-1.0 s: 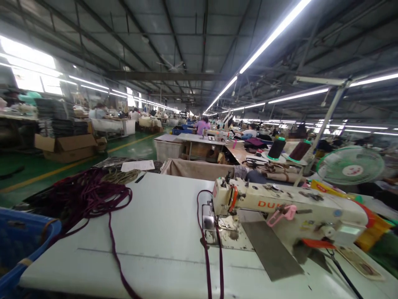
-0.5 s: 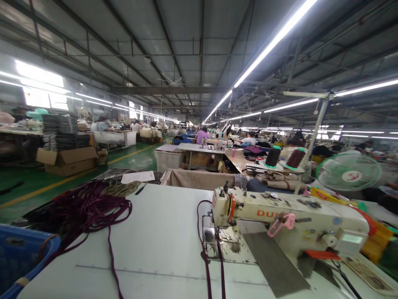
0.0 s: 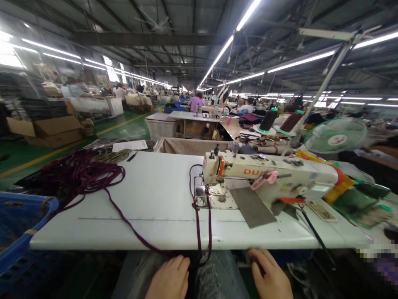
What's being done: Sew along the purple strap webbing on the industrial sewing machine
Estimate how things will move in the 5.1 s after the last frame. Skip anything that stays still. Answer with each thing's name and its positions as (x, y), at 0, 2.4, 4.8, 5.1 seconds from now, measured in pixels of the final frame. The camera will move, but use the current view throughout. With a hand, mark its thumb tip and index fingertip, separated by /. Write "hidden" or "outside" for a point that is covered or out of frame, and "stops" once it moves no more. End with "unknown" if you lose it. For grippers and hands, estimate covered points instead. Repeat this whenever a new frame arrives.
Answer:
purple strap webbing: (210, 223) (210, 197) (198, 212) (203, 216)
left hand: (181, 272)/(191, 262) (226, 267)/(220, 283) unknown
right hand: (256, 258)/(247, 252) (209, 212)/(205, 205) stops

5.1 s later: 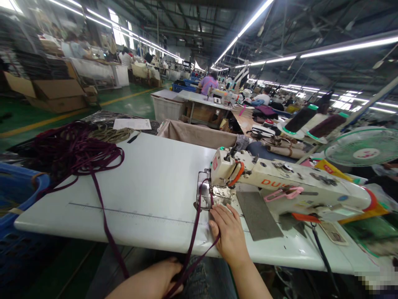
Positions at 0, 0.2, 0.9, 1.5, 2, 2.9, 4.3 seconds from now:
left hand: (187, 284)/(185, 281) (192, 275)/(189, 279) (180, 276)/(178, 279) (179, 275)/(188, 254) (182, 288)/(195, 258) (168, 269)/(170, 265) outside

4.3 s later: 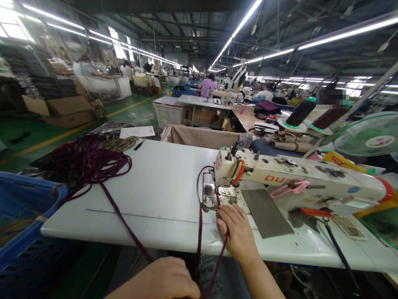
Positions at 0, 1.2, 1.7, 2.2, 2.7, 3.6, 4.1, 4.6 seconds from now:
purple strap webbing: (225, 241) (216, 200) (227, 238) (232, 247) (222, 242) (223, 242) (223, 242) (224, 245)

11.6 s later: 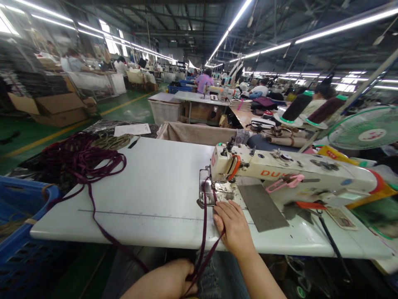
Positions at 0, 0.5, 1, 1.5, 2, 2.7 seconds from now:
left hand: (200, 291)/(195, 288) (203, 272)/(199, 279) (202, 275)/(199, 287) (201, 288)/(195, 291) unknown

